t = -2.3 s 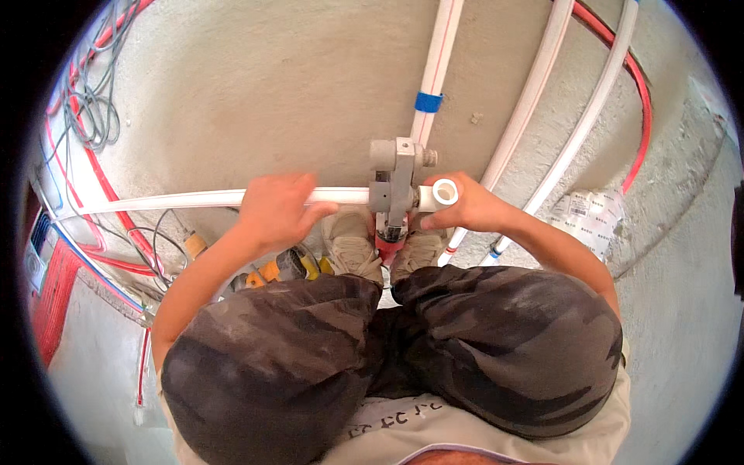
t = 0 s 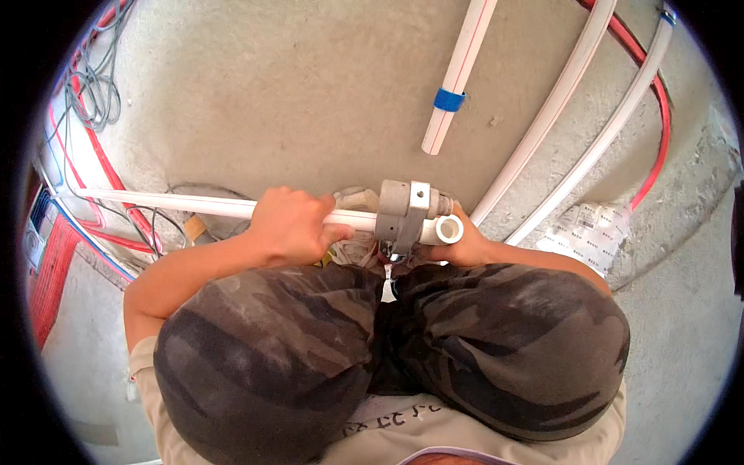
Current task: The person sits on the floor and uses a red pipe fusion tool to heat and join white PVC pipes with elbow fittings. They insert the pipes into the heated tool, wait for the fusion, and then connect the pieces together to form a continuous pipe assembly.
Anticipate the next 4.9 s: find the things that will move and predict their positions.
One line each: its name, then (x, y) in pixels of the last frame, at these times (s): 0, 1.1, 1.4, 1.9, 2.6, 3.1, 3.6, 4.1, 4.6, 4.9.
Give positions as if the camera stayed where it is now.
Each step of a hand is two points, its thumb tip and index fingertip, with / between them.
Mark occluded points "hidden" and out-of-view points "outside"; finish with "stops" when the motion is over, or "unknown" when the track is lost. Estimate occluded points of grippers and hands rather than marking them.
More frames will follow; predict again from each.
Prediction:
long white pipe with red stripe: (227, 207) (220, 213) (217, 213) (207, 206) (230, 207) (241, 209) (235, 204) (235, 204) (230, 203) (193, 213)
white elbow fitting: (445, 230) (450, 214) (446, 202) (448, 198) (455, 215) stops
left hand: (347, 232)/(313, 221) (351, 227)/(317, 219) (356, 217)/(317, 211) (361, 208)/(325, 198) (333, 219)/(331, 213) (334, 222)/(335, 214) (338, 217)/(336, 211) (356, 223)/(334, 210) (357, 223)/(327, 210) (295, 220)/(267, 203)
right hand: (422, 252)/(423, 243) (421, 248)/(415, 230) (426, 234)/(415, 213) (426, 230)/(415, 212) (432, 244)/(420, 226) (426, 248)/(421, 235) (426, 244)/(417, 225) (441, 250)/(443, 203) (436, 235)/(438, 207) (439, 234)/(441, 208)

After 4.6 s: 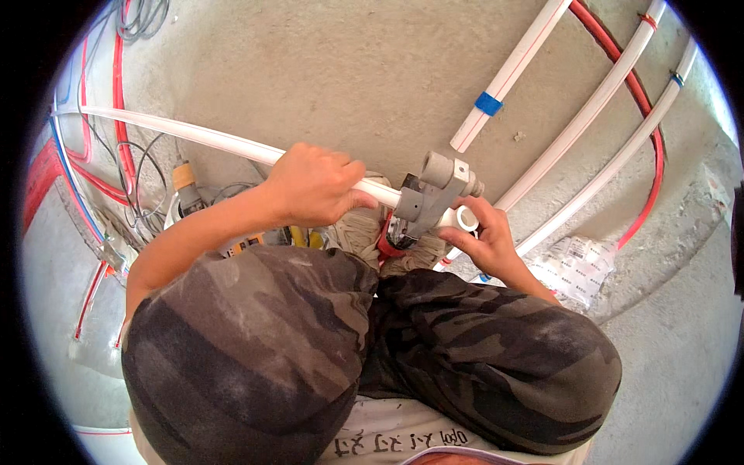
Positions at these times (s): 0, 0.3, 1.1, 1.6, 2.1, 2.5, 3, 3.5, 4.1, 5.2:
long white pipe with red stripe: (241, 146) (204, 134) (212, 146) (252, 147) (266, 155) (271, 148) (291, 147) (294, 141) (307, 153) (331, 180)
white elbow fitting: (460, 219) (461, 219) (477, 215) (549, 244) (546, 253) (551, 250) (543, 247) (546, 241) (542, 247) (543, 285)
left hand: (368, 203)/(339, 185) (309, 179)/(283, 154) (351, 223)/(340, 180) (426, 233)/(417, 178) (436, 237)/(417, 197) (436, 235)/(426, 197) (441, 231)/(431, 206) (452, 231)/(437, 205) (448, 235)/(432, 212) (280, 181)/(233, 156)
right hand: (443, 234)/(450, 207) (446, 233)/(452, 209) (470, 232)/(473, 220) (562, 250)/(547, 216) (552, 251)/(539, 228) (551, 245)/(545, 225) (547, 241)/(540, 222) (559, 233)/(548, 215) (550, 241)/(543, 216) (505, 282)/(535, 248)

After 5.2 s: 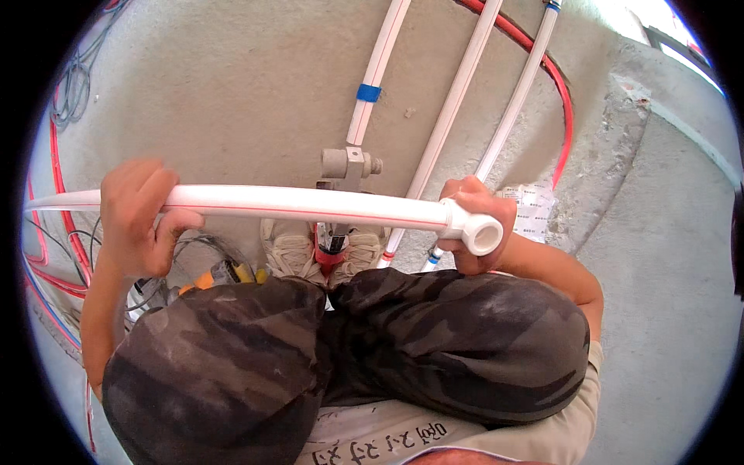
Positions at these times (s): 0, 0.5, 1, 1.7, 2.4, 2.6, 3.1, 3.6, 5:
long white pipe with red stripe: (242, 200) (247, 204) (247, 202) (237, 223) (231, 213) (231, 188) (242, 206) (242, 210) (250, 186)
white elbow fitting: (471, 228) (473, 232) (470, 232) (456, 251) (466, 241) (473, 213) (469, 232) (467, 233) (528, 200)
left hand: (199, 212)/(158, 202) (202, 219)/(164, 203) (203, 219)/(167, 198) (202, 238)/(160, 207) (192, 228)/(154, 200) (193, 207)/(156, 193) (202, 220)/(161, 206) (210, 223)/(167, 214) (175, 160)/(144, 182)
right hand: (435, 242)/(445, 194) (437, 239)/(454, 196) (431, 248)/(446, 202) (468, 225)/(438, 223) (464, 182)/(457, 135) (456, 265)/(441, 189) (427, 257)/(434, 224) (423, 258)/(438, 226) (557, 200)/(514, 181)

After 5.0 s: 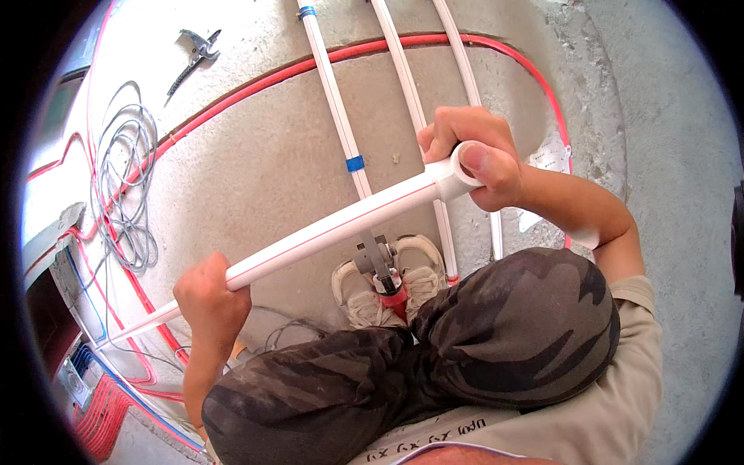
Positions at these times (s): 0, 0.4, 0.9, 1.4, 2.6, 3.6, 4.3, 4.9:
long white pipe with red stripe: (273, 258) (272, 258) (271, 263) (241, 193) (252, 251) (245, 233) (251, 231) (264, 218)
white elbow fitting: (458, 171) (460, 173) (462, 180) (406, 98) (441, 174) (415, 158) (412, 161) (441, 130)
left hand: (239, 265)/(222, 282) (242, 263)/(224, 282) (241, 262)/(226, 284) (244, 207)/(214, 218) (221, 261)/(212, 271) (246, 249)/(230, 251) (245, 241)/(228, 246) (241, 215)/(224, 240)
right hand: (469, 154)/(448, 164) (469, 157)/(449, 163) (470, 172)/(450, 168) (387, 59)/(391, 93) (423, 187)/(409, 170) (399, 198)/(388, 160) (397, 128)/(402, 147) (431, 132)/(417, 119)

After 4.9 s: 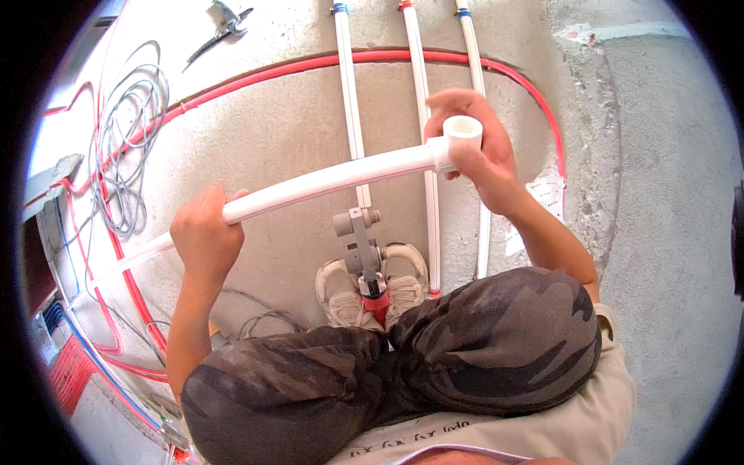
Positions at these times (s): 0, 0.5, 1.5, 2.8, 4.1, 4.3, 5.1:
long white pipe with red stripe: (267, 199) (261, 228) (257, 255) (266, 274) (245, 218) (240, 200) (245, 210)
white elbow fitting: (455, 143) (462, 190) (457, 220) (453, 243) (425, 171) (416, 150) (421, 150)
left hand: (241, 194)/(219, 216) (241, 231)/(218, 240) (233, 254)/(211, 267) (234, 268)/(211, 285) (229, 247)/(217, 243) (227, 225)/(211, 223) (220, 215)/(209, 221)
right hand: (446, 144)/(433, 130) (438, 218)/(437, 173) (435, 248)/(431, 203) (440, 264)/(437, 247) (410, 125)/(394, 155) (411, 136)/(388, 136) (417, 171)/(406, 155)

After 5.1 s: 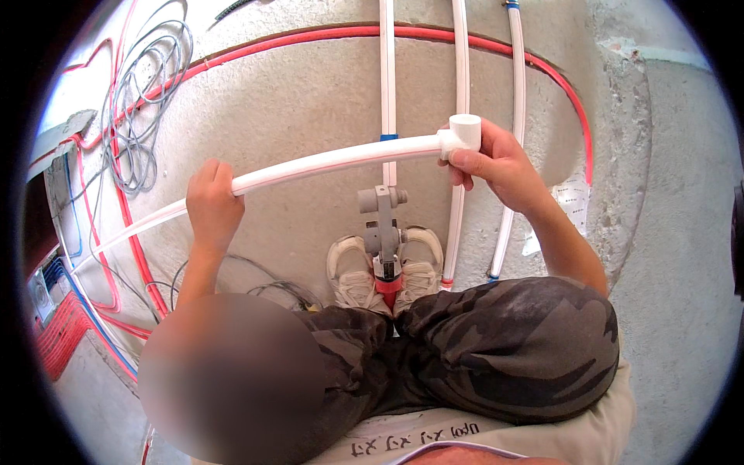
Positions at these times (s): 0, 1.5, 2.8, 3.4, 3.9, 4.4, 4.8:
long white pipe with red stripe: (265, 176) (275, 245) (267, 242) (222, 137) (215, 145) (233, 144) (239, 140)
white elbow fitting: (462, 136) (461, 250) (469, 243) (416, 71) (419, 72) (422, 81) (418, 90)
left hand: (236, 178)/(224, 184) (198, 210)/(191, 241) (187, 205)/(179, 227) (251, 131)/(246, 127) (255, 131)/(248, 123) (258, 140)/(254, 130) (251, 142)/(250, 132)
right hand: (456, 157)/(444, 138) (442, 266)/(439, 229) (447, 238)/(451, 189) (445, 159)/(446, 143) (445, 159)/(449, 160) (407, 283)/(413, 275) (518, 265)/(535, 248)

